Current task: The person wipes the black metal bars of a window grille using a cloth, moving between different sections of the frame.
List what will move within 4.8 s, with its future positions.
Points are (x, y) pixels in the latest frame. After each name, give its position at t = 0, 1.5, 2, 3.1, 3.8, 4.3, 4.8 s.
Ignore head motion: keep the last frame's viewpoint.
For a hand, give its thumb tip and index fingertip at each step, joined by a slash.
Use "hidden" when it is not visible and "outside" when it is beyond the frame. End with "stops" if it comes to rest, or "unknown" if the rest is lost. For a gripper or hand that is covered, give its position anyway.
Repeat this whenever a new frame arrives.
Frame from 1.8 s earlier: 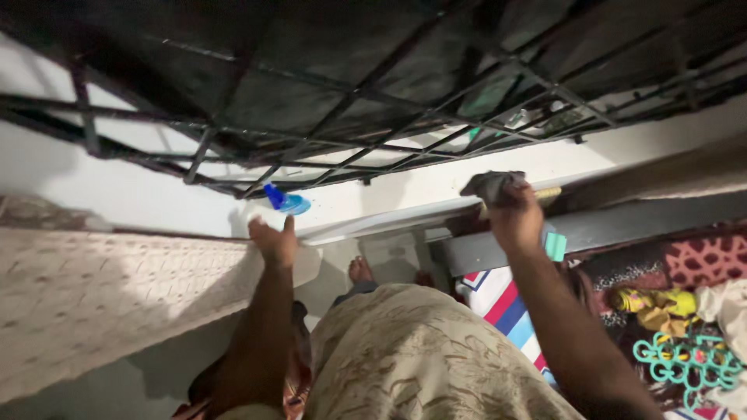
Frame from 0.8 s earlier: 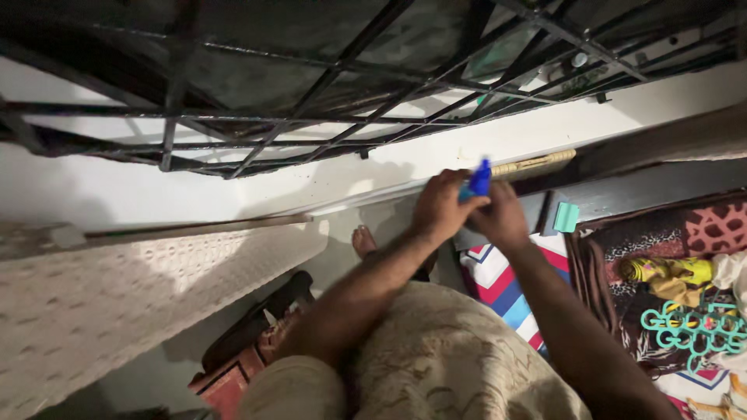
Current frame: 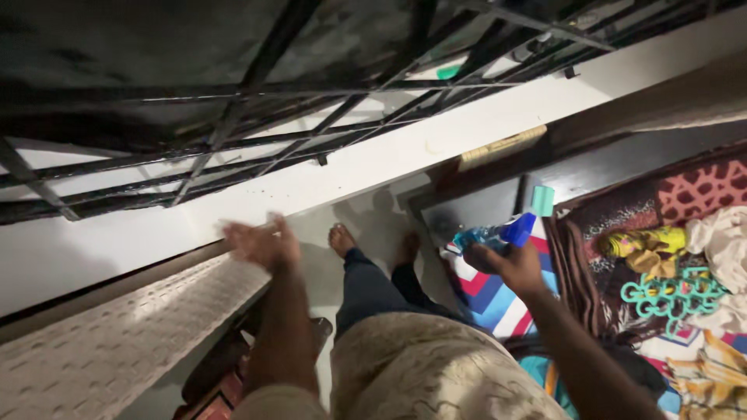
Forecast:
blue spray bottle: (496, 236) (477, 207) (389, 222) (271, 207) (267, 203) (173, 226) (188, 222)
grey cloth: (482, 257) (458, 229) (389, 243) (298, 230) (355, 255) (364, 254) (353, 237)
beige patterned curtain: (123, 344) (90, 388) outside stops
left hand: (285, 216)/(239, 222) (283, 225)/(257, 216) (271, 207)/(224, 202) (266, 217)/(257, 204) (267, 204)/(244, 173) (200, 221)/(171, 215) (210, 217)/(173, 224)
right hand: (484, 251)/(485, 240) (457, 224)/(459, 211) (382, 246)/(382, 225) (287, 220)/(279, 197) (358, 226)/(363, 222) (383, 239)/(375, 235) (383, 244)/(377, 215)

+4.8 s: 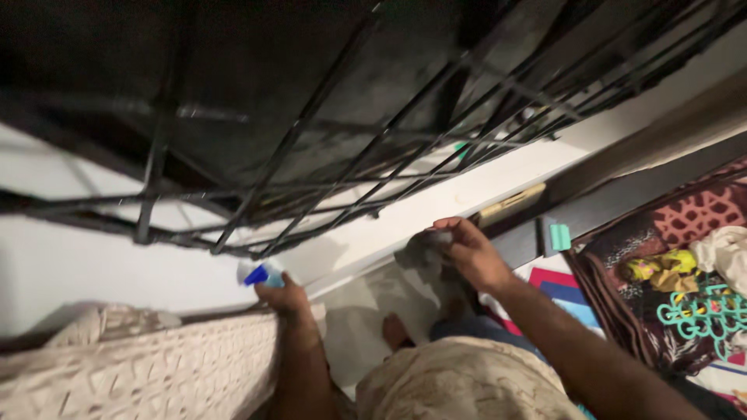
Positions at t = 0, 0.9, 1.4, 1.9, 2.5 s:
grey cloth: (424, 249) outside hidden hidden hidden
left hand: (283, 270)/(254, 277) (518, 73)/(492, 33) unknown
right hand: (448, 250)/(440, 229) outside unknown

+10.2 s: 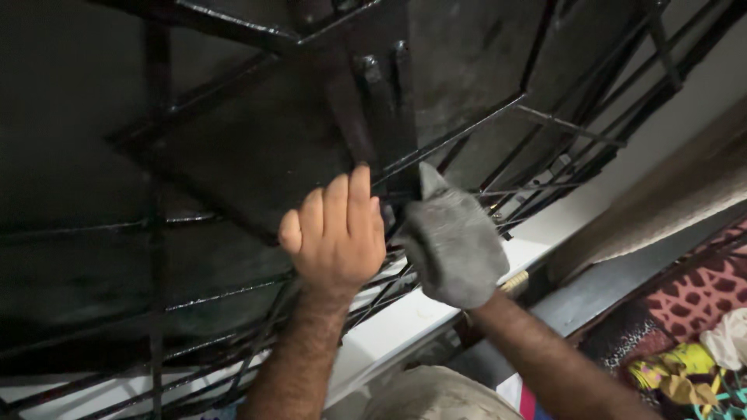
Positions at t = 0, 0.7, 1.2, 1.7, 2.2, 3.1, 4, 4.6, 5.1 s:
grey cloth: (453, 243) (440, 240) (426, 255) (444, 275) (441, 275) (429, 275) (426, 282) (422, 278) (417, 290)
left hand: (373, 192)/(356, 164) (369, 196)/(359, 165) (366, 200)/(358, 163) (366, 211)/(362, 167) (359, 216)/(357, 172) (388, 302)/(393, 287) (385, 312)/(385, 288) (379, 302)/(388, 276) (373, 302)/(391, 290)
right hand: (403, 240)/(405, 212) (408, 236)/(414, 228) (394, 248)/(396, 233) (411, 263)/(417, 244) (414, 263)/(414, 253) (403, 267)/(408, 263) (397, 287)/(407, 283) (390, 298)/(391, 288) (402, 308)/(397, 286)

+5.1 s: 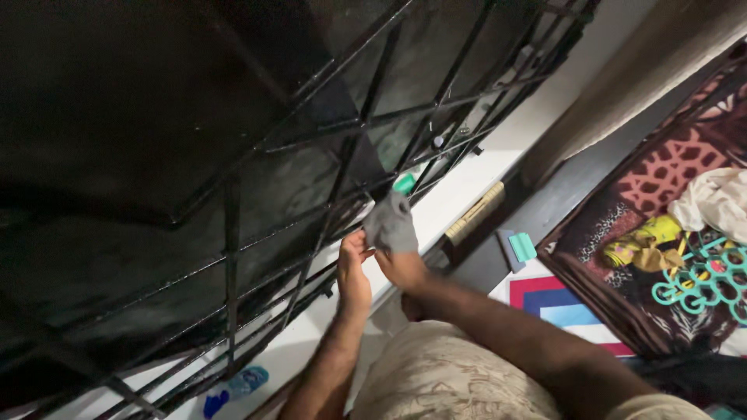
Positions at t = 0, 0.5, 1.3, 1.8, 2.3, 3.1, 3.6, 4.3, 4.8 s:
grey cloth: (391, 222) (402, 210) (411, 200) (408, 193) (394, 214) (402, 209) (387, 222) (393, 204) (407, 200)
left hand: (345, 245)/(364, 228) (388, 247)/(384, 237) (378, 231)/(371, 219) (378, 211)/(368, 199) (379, 219)/(369, 202) (390, 257)/(393, 236) (386, 227)/(394, 223) (381, 207)/(389, 204) (396, 204)/(400, 207)
right hand: (378, 244)/(369, 223) (379, 233)/(384, 206) (388, 214)/(390, 197) (395, 220)/(395, 207) (397, 216)/(398, 205) (403, 237)/(400, 213) (389, 259)/(378, 232) (434, 245)/(430, 235) (441, 246)/(435, 240)

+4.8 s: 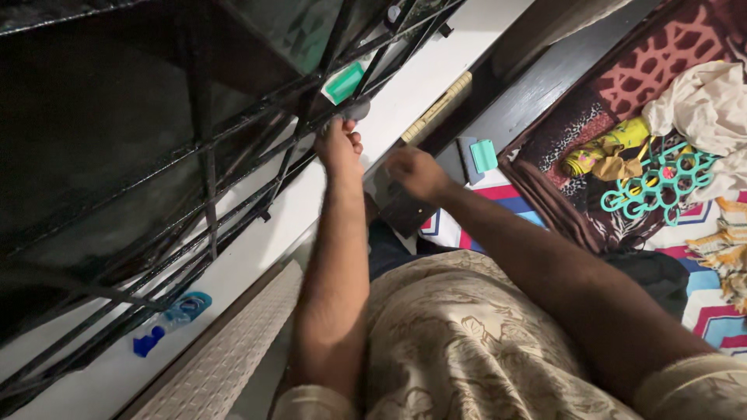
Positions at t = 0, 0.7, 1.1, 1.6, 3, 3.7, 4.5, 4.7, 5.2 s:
grey cloth: (351, 112) (334, 125) (331, 135) (346, 138) (342, 135) (346, 132) (339, 134) (336, 138) (340, 143)
left hand: (337, 117)/(343, 121) (330, 125)/(334, 135) (321, 129)/(333, 137) (362, 167)/(353, 168) (327, 175)/(315, 141) (327, 174)/(317, 139) (325, 168)/(318, 142) stops
right hand: (393, 171)/(386, 164) (383, 180)/(377, 174) (383, 166)/(380, 160) (359, 145)/(354, 140) (339, 150)/(334, 137) (344, 125)/(349, 126) (346, 138)/(343, 128) (342, 130)/(342, 127) (342, 137)/(342, 134)

